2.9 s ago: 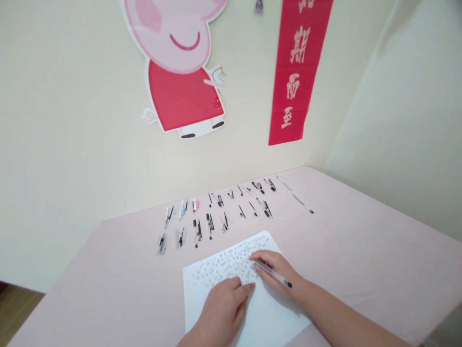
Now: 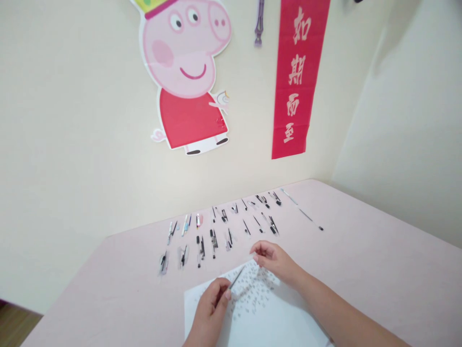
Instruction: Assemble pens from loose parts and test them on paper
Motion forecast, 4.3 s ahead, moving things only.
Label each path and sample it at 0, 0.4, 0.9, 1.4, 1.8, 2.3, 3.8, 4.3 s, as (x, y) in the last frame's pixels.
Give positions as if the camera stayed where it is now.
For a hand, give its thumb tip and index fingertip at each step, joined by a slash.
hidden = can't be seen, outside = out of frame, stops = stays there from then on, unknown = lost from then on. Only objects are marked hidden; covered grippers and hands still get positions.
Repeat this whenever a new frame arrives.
clear pen with black end plug: (234, 280) (234, 282) (235, 282) (235, 283) (235, 284) (233, 284) (228, 279) (220, 282)
clear pen cap: (252, 254) (250, 260) (249, 263) (246, 268) (245, 269) (244, 270) (233, 265) (204, 264)
left hand: (231, 290)/(232, 293) (231, 291)/(233, 292) (232, 292)/(234, 291) (233, 293)/(234, 292) (231, 294)/(233, 293) (229, 294)/(232, 293) (228, 286)/(229, 288) (224, 282)/(225, 281)
right hand: (252, 257)/(252, 256) (250, 261)/(251, 260) (248, 266)/(248, 265) (247, 266)/(244, 266) (246, 268)/(244, 269) (246, 269)/(244, 270) (242, 273)/(239, 266) (236, 303)/(234, 302)

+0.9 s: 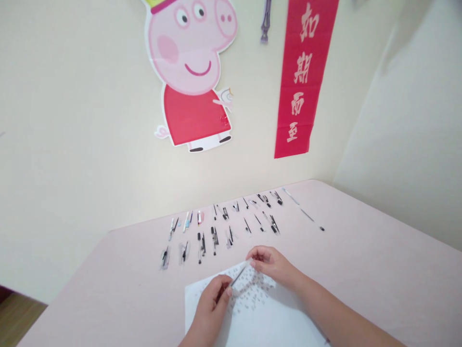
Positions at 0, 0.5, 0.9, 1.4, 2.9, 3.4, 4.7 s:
clear pen with black end plug: (235, 279) (236, 279) (235, 281) (233, 281) (228, 276) (220, 279) (288, 232)
clear pen cap: (250, 260) (247, 265) (246, 266) (245, 267) (234, 262) (205, 260) (280, 220)
left hand: (232, 288)/(234, 287) (233, 288)/(234, 288) (231, 290)/(233, 289) (229, 290)/(232, 289) (228, 282)/(229, 284) (225, 278)/(226, 277) (235, 294)/(237, 287)
right hand: (249, 263)/(249, 262) (247, 263)/(245, 263) (247, 265)/(244, 266) (246, 266)/(244, 267) (243, 269)/(239, 263) (236, 299)/(234, 298) (281, 225)/(277, 221)

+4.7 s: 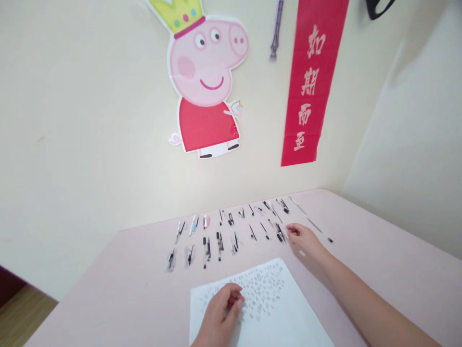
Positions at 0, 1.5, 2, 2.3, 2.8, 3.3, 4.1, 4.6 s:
clear pen with black end plug: (295, 241) (288, 203) (291, 206) stops
clear pen cap: (287, 228) hidden hidden (288, 202) stops
clear pen barrel with black grip: (284, 205) hidden hidden hidden (287, 219) (289, 225) (291, 227) (294, 230)
black ink refill: (280, 205) hidden hidden hidden (291, 219) (293, 225) stops
right hand: (288, 234)/(284, 229) (285, 208)/(281, 206) (282, 211)/(277, 206) (288, 219)/(281, 213) (295, 230)/(286, 224) (299, 236)/(287, 230) (301, 233)/(296, 234) (302, 230)/(299, 232)

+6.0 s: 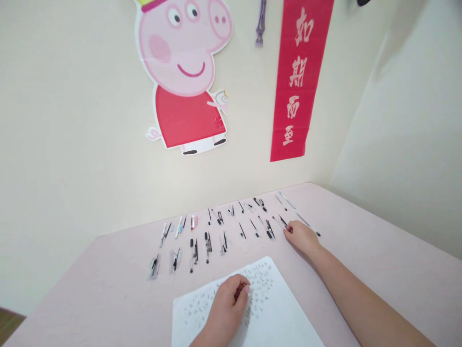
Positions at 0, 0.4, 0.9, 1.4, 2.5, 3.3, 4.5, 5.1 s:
clear pen barrel with black grip: (282, 227) (282, 227) (282, 228) (254, 244) (232, 273) (234, 277) (233, 275) (233, 273)
clear and black pen cap: hidden hidden hidden (289, 238) (289, 238) (289, 238) hidden (288, 228)
left hand: (245, 288)/(250, 289) (244, 289)/(249, 288) (244, 289)/(248, 288) (244, 279)/(244, 280) (236, 268)/(241, 273) (237, 269)/(239, 280) stops
right hand: (286, 230)/(288, 233) (287, 230)/(290, 234) (287, 228)/(288, 233) (262, 250)/(260, 252) (245, 271)/(245, 276) (292, 226)/(286, 224) (281, 223)/(282, 223) (280, 211)/(280, 214)

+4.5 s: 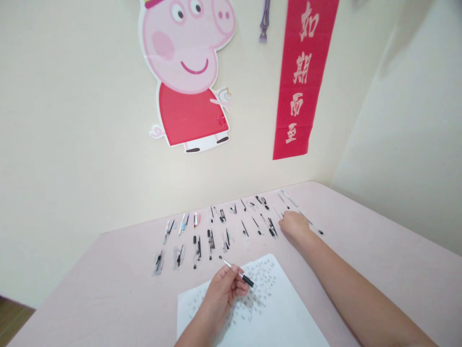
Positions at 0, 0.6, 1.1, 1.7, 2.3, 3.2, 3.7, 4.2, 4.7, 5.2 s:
clear pen barrel with black grip: (236, 271) (236, 270) (230, 263) (225, 261) (221, 260) stops
black ink refill: hidden (284, 218) (286, 220) (286, 220) (269, 227) (262, 240) (251, 252) (233, 256) (223, 258) (222, 258)
left hand: (239, 265)/(242, 275) (238, 264)/(241, 274) (233, 264)/(232, 261) (229, 263)/(228, 259) (225, 261)/(225, 257) (223, 260)/(224, 257) (222, 261)/(222, 258) (224, 262)/(224, 259) (222, 261)/(222, 258) (221, 260)/(220, 257)
right hand: (283, 221)/(284, 221) (282, 209)/(282, 212) (294, 225)/(293, 226) (290, 225)/(291, 227) (265, 235)/(266, 235) (251, 247)/(254, 249) (243, 257)/(238, 251) (241, 263)/(235, 248) (281, 227)/(279, 226) (291, 229)/(293, 231)

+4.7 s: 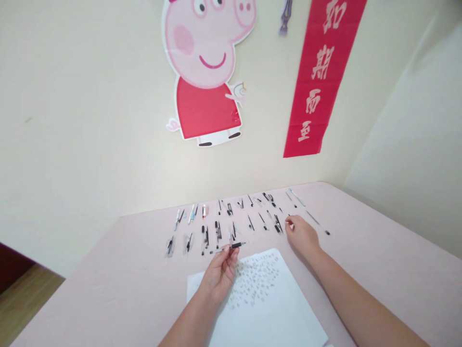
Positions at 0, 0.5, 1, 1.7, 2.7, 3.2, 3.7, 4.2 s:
small silver pen tip cone: (297, 228) (297, 228) (297, 228) (251, 240) (249, 240) (245, 242) stops
right hand: (288, 224)/(286, 223) (298, 227)/(300, 229) (300, 231)/(300, 233) (251, 236)/(253, 239) (250, 239)/(251, 239) (247, 243)/(248, 242) stops

